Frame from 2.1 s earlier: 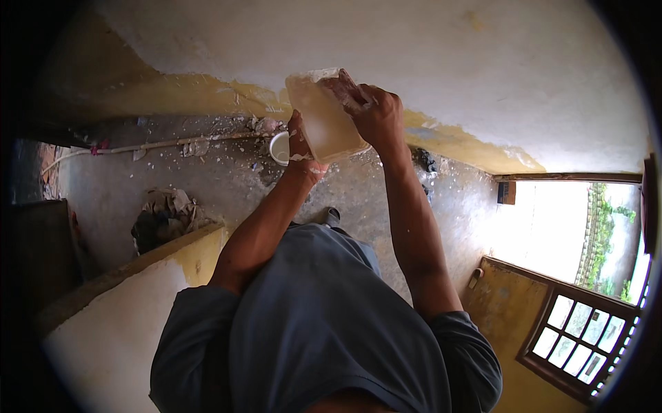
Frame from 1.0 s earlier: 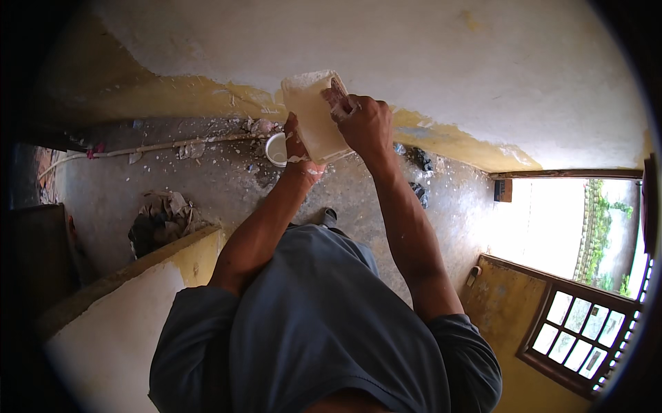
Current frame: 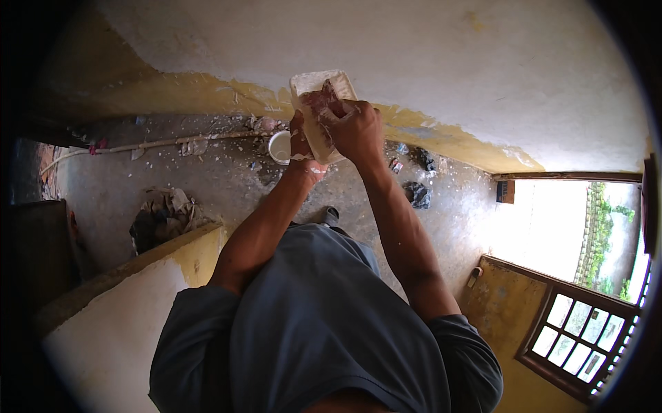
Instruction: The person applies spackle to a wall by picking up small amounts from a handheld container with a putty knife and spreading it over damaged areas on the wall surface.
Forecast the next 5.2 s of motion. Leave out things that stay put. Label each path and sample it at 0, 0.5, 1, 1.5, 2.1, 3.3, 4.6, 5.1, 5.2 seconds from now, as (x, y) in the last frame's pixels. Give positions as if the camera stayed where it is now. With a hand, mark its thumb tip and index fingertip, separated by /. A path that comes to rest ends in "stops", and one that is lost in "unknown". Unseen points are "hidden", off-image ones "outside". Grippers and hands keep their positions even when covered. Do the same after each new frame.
red flat putty scraper: (321, 102) (319, 101) (319, 99) (333, 98) (327, 99) (327, 102) (342, 94) (340, 90) (335, 91)
left hand: (309, 106)/(323, 95) (301, 106)/(325, 94) (297, 107)/(324, 93) (294, 106)/(324, 93) (299, 107)/(327, 94) stops
right hand: (321, 110)/(334, 107) (324, 109)/(334, 107) (323, 107)/(337, 102) (333, 104)/(346, 101) (331, 105)/(344, 101) (336, 105)/(348, 103) (342, 99)/(351, 96) (341, 104)/(348, 102) (336, 102)/(345, 101)

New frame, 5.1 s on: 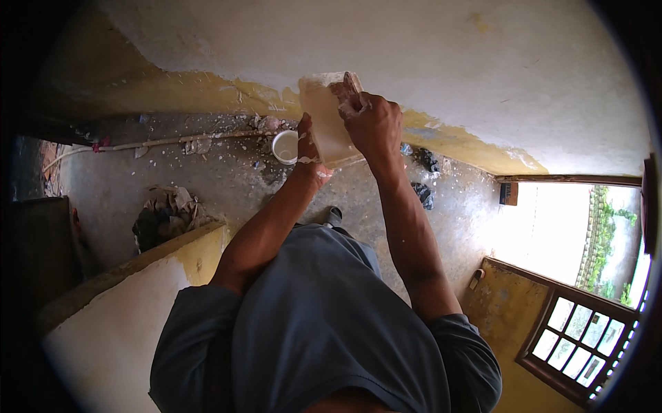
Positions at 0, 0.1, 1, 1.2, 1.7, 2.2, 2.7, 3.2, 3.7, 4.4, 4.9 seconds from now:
rectangular plastic spackle container: (332, 119) (333, 120) (332, 122) (334, 121) (329, 120) (334, 119) (336, 119) (335, 118) (329, 119) (358, 118) (358, 118)
red flat putty scraper: (345, 94) (341, 95) (331, 107) (357, 97) (351, 103) (324, 103) (362, 104) (329, 99) (330, 99) (472, 124) (536, 63)
left hand: (308, 109)/(335, 102) (308, 107)/(336, 98) (304, 110)/(335, 98) (306, 109)/(334, 99) (307, 112)/(333, 101) (311, 109)/(335, 100) (302, 110)/(333, 98) (308, 105)/(333, 93) (305, 104)/(335, 98) (330, 108)/(353, 98) (330, 118)/(352, 100)
right hand: (347, 108)/(354, 106) (342, 107)/(351, 105) (332, 116)/(344, 108) (353, 98)/(363, 94) (349, 106)/(360, 113) (326, 111)/(338, 112) (365, 107)/(376, 97) (327, 110)/(340, 108) (334, 114)/(345, 108) (468, 137)/(469, 132) (518, 68)/(518, 66)

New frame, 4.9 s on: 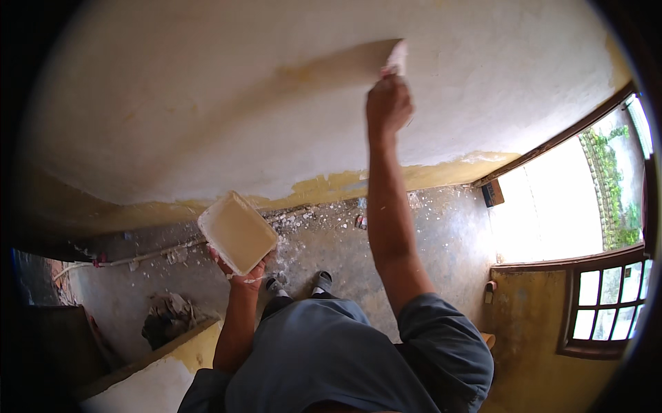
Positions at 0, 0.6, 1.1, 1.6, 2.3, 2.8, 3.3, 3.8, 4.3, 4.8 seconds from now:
rectangular plastic spackle container: (238, 233) (240, 226) (254, 219) (226, 262) (232, 273) (235, 273) (237, 272) (240, 271) (236, 255) (225, 248)
red flat putty scraper: (396, 61) (405, 29) hidden hidden (273, 232) (273, 232) (273, 232) (274, 236) (246, 225) (213, 229)
left hand: (208, 249)/(231, 217) (206, 240)/(231, 213) (221, 230)/(245, 201) (205, 279)/(214, 254) (228, 289)/(222, 277) unknown
right hand: (388, 79)/(390, 76) (386, 63)/(397, 43) (378, 104)/(385, 89) (335, 238)/(335, 235) (295, 233)/(297, 224) (296, 240)/(298, 228) (288, 234)/(288, 222) (288, 233)/(289, 225) (268, 216)/(266, 208) (252, 219)/(248, 212)

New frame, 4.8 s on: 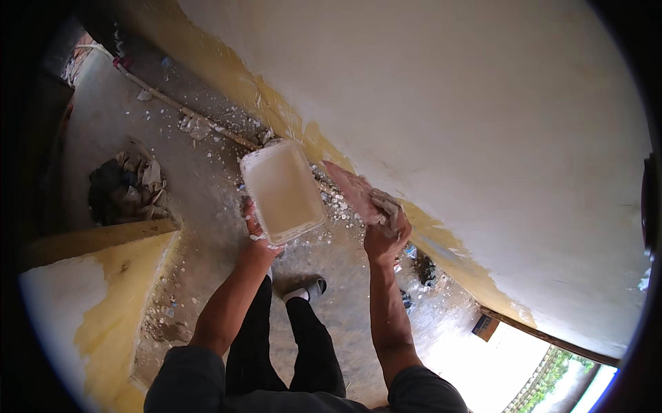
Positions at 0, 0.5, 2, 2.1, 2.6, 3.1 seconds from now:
rectangular plastic spackle container: (282, 191) (367, 214) (409, 336) (404, 327) (415, 317) (448, 306)
red flat putty scraper: (355, 192) (506, 316) outside outside outside (527, 401)
left hand: (248, 201)/(273, 182) (302, 214)/(352, 185) (383, 346)/(428, 296) (379, 333)/(417, 293) (379, 291)/(430, 286) (407, 297)/(454, 269)
right hand: (370, 207)/(378, 195) (441, 268)/(451, 254) (436, 335)/(452, 310) (428, 326)/(442, 305) (497, 346)/(496, 331) (508, 338)/(505, 325)

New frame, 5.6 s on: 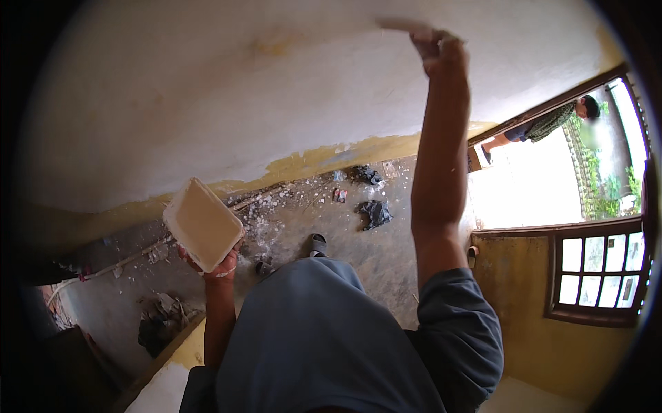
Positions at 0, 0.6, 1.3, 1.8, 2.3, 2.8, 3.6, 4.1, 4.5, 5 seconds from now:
rectangular plastic spackle container: (204, 224) (208, 222) (203, 221) (201, 220) (201, 226) (200, 222) (200, 222) (205, 222) (206, 220) (220, 216)
red flat putty scraper: (408, 27) (380, 46) (398, 67) (380, 11) (409, 20) (282, 67) (427, 8) (391, 45) (325, 82) (360, 77)
left hand: (179, 248)/(193, 209) (179, 247)/(195, 210) (177, 245)/(194, 206) (178, 242)/(194, 203) (179, 252)/(190, 213) (177, 248)/(191, 210) (178, 246)/(188, 205) (180, 247)/(194, 208) (180, 244)/(197, 205) (194, 239)/(209, 200)
right hand: (440, 33)/(432, 32) (353, 77)/(355, 74) (404, 66)/(401, 64) (357, 38)/(367, 22) (404, 37)/(411, 33) (277, 97)/(269, 84) (436, 23)/(438, 18) (394, 63)/(396, 54) (342, 94)/(344, 84) (375, 86)/(376, 82)

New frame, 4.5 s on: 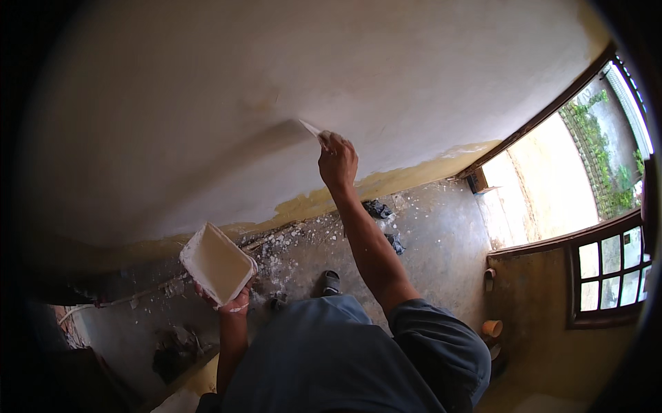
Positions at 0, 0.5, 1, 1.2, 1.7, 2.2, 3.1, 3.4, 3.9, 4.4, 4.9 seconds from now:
rectangular plastic spackle container: (217, 263) (229, 260) (236, 254) (238, 254) (241, 255) (241, 255) (226, 244) (225, 241) (252, 237) (287, 222) (271, 223)
red flat putty scraper: (316, 131) (347, 122) (402, 159) (409, 138) (420, 115) (406, 106) (258, 227) (298, 191) (251, 230) (330, 201) (406, 140)
left hand: (194, 284)/(209, 249) (206, 280)/(219, 246) (210, 277)/(226, 244) (212, 276)/(229, 243) (214, 278)/(229, 244) (213, 272)/(232, 239) (203, 259)/(219, 233) (201, 259)/(213, 232) (226, 238)/(243, 207) (256, 226)/(277, 204) (235, 234)/(258, 206)
right hand: (332, 140)/(333, 130) (362, 129)/(363, 125) (400, 155)/(399, 155) (414, 136)/(413, 140) (421, 115)/(419, 120) (408, 112)/(412, 109) (277, 239)/(268, 227) (309, 188)/(316, 184) (247, 219)/(256, 198) (332, 183)/(342, 176) (420, 145)/(418, 141)

